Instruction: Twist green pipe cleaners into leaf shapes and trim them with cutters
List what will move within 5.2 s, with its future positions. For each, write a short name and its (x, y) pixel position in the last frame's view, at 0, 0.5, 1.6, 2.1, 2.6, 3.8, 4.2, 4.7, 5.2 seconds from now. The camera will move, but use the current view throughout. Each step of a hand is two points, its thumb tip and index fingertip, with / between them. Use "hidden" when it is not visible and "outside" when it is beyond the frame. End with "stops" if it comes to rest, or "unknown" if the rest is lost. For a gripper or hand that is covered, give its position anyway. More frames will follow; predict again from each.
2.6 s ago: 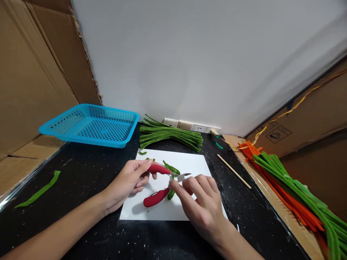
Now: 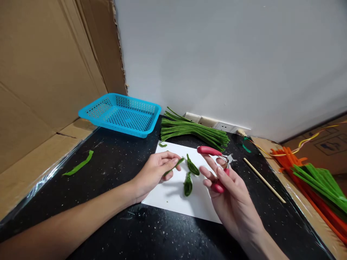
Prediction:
red-handled cutters: (218, 165) (236, 169) (225, 184) (203, 189) (192, 195) (194, 193) (204, 186) (202, 188) (209, 184)
short green pipe cleaner: (175, 165) (170, 161) (176, 168) (174, 166) (181, 165) (177, 177) (169, 172) (181, 186) (181, 179)
left hand: (182, 158)/(181, 162) (178, 153)/(178, 162) (183, 163)/(182, 166) (182, 158)/(182, 168) (184, 165)/(178, 182) (186, 168)/(187, 169) (183, 173)/(186, 157) (183, 192)/(193, 162) (189, 180)/(193, 177)
right hand: (214, 167)/(211, 160) (244, 154)/(235, 154) (213, 174)/(217, 175) (188, 187)/(191, 184) (181, 196)/(180, 199) (185, 181)/(182, 183) (190, 176)/(188, 181) (184, 185)/(180, 184) (189, 181)/(192, 183)

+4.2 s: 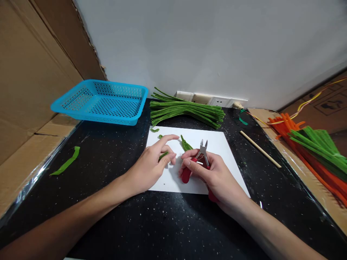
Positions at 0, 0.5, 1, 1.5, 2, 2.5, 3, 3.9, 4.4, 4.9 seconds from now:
red-handled cutters: (200, 163) (197, 166) (205, 161) (206, 158) (207, 159) (205, 159) (188, 179) (192, 172) (202, 182) (203, 185)
short green pipe cleaner: (163, 156) (176, 167) (175, 161) (181, 160) (185, 161) (183, 161) (178, 154) (176, 160) (178, 176) (182, 182)
left hand: (178, 155)/(180, 138) (179, 173)/(187, 141) (183, 161)/(188, 156) (184, 160)/(183, 163) (183, 159)/(183, 162) (187, 160)/(183, 171) (178, 148)/(171, 163) (179, 160)/(173, 171) (171, 180)/(172, 190) (171, 184)/(173, 198)
right hand: (184, 156)/(184, 161) (178, 165)/(176, 166) (184, 162)/(188, 163) (182, 159)/(187, 163) (183, 161)/(190, 164) (182, 162)/(188, 166) (177, 172)/(180, 192) (184, 164)/(187, 187) (188, 178)/(198, 198) (181, 186)/(203, 204)

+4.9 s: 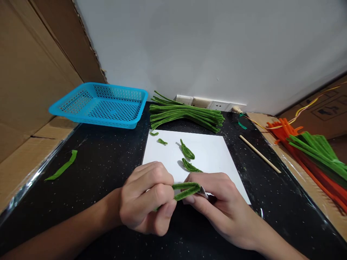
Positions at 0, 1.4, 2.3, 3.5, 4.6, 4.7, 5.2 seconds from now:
red-handled cutters: (203, 193) (201, 209) (206, 200) (201, 171) (200, 180) (201, 179) (198, 187)
short green pipe cleaner: (181, 190) (184, 200) (184, 194) (187, 167) (184, 164) (182, 166) (180, 164)
left hand: (170, 192)/(172, 208) (170, 205)/(169, 216) (174, 198)/(179, 207) (180, 179)/(182, 183) (182, 173)/(181, 185) (183, 168)/(180, 181) (180, 158)/(174, 179)
right hand: (180, 194)/(202, 213) (182, 240)/(203, 234) (179, 195)/(198, 211) (197, 163)/(200, 175) (174, 185)/(198, 191) (174, 188)/(197, 192) (180, 196)/(193, 203)

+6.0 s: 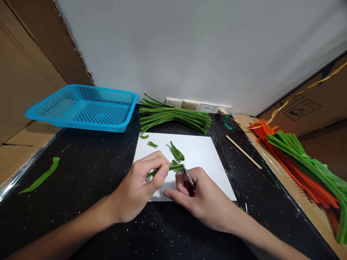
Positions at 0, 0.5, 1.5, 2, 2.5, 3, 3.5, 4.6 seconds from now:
red-handled cutters: (189, 183) (196, 169) (197, 153) (196, 153) (202, 157) stops
short green pipe cleaner: (170, 169) (166, 155) (165, 150) (159, 161) (168, 166) (170, 169) (170, 165) (175, 175)
left hand: (169, 165)/(162, 182) (161, 154)/(155, 177) (165, 151)/(166, 155) (168, 151)/(166, 164) (172, 158)/(168, 169) (178, 167)/(172, 173) (172, 172)/(168, 184) (174, 176)/(161, 196)
right hand: (164, 193)/(190, 197) (173, 171)/(179, 178) (201, 159)/(195, 154) (190, 152)/(196, 152) (187, 159)/(187, 150) (175, 181)/(166, 177) (171, 172)/(172, 175) (170, 173)/(179, 177)

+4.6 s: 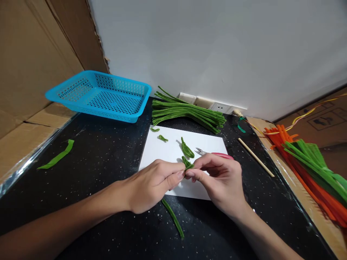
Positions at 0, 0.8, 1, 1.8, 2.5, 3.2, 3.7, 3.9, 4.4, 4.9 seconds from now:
short green pipe cleaner: (188, 170) (182, 164) (181, 164) (184, 162) (182, 165) (184, 162) (181, 161) (179, 161) (176, 162) (179, 167)
left hand: (186, 171)/(171, 190) (183, 169)/(190, 166) (180, 168)/(188, 167) (188, 157)/(187, 163) (189, 166)/(182, 157) (187, 169)/(179, 156) (189, 168)/(182, 153) (188, 165)/(182, 155) (186, 165)/(174, 154) (179, 172)/(169, 171)
right hand: (183, 168)/(191, 174) (188, 164)/(186, 164) (189, 166)/(183, 163) (200, 172)/(189, 164) (194, 173)/(188, 168) (193, 165)/(187, 165) (193, 167)/(187, 169) (192, 168)/(184, 168) (182, 169)/(183, 173) (186, 174)/(187, 176)

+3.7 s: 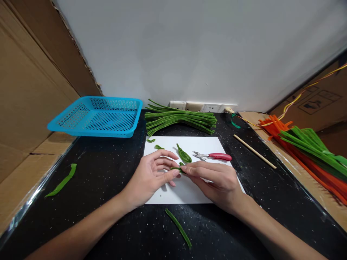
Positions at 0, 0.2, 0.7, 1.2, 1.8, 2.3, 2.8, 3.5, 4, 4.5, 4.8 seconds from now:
short green pipe cleaner: (177, 169) (175, 169) (173, 170) (175, 175) (175, 174) (171, 171) (179, 172) (170, 175) (177, 172) (174, 165) (176, 167)
left hand: (185, 175)/(178, 160) (184, 172)/(178, 162) (181, 172)/(170, 163) (176, 180)/(164, 180) (183, 176)/(163, 160) (175, 173)/(160, 170) (179, 174)/(162, 157) (180, 180)/(158, 160) (181, 173)/(166, 153) (178, 166)/(173, 159) (177, 164)/(175, 162)
right hand: (189, 173)/(182, 175) (189, 174)/(181, 175) (179, 176)/(181, 180) (181, 181)/(184, 182) (187, 179)/(182, 182) (177, 172)/(181, 181) (186, 175)/(181, 174) (177, 175)/(180, 185) (182, 172)/(184, 180) (175, 172)/(179, 177) (174, 173)/(176, 168)

